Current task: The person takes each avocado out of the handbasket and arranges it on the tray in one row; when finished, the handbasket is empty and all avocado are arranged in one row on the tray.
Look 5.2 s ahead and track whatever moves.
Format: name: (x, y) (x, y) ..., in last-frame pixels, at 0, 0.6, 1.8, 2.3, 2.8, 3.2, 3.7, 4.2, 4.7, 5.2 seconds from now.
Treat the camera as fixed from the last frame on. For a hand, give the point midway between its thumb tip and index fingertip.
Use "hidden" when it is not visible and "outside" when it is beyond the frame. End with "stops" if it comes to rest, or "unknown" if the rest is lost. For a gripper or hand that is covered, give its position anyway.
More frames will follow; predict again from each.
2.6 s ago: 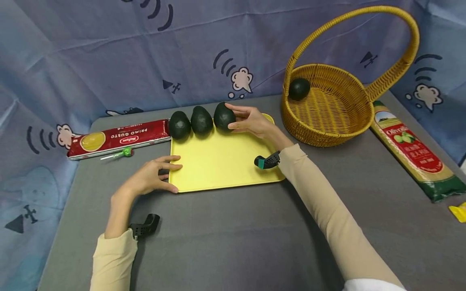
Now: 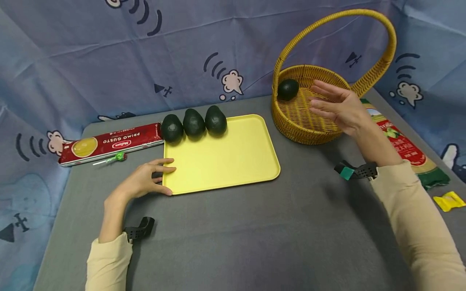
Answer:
dark green avocado: (288, 89) (288, 89) (288, 89) (287, 90) (286, 92) (291, 92) (297, 93) (292, 93) (290, 100) (269, 112)
right hand: (321, 92) (326, 78) (298, 82) (295, 86) (293, 88) (298, 89) (304, 89) (301, 91) (301, 98) (282, 113)

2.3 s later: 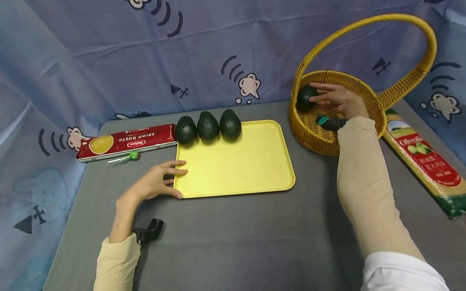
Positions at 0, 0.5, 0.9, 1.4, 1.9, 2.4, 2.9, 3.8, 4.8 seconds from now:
dark green avocado: (307, 97) (307, 99) (312, 99) (319, 101) (314, 102) (312, 110) (289, 123) (261, 127) (253, 122)
right hand: (316, 91) (313, 94) (319, 95) (325, 96) (322, 98) (323, 107) (301, 122) (271, 125) (264, 120)

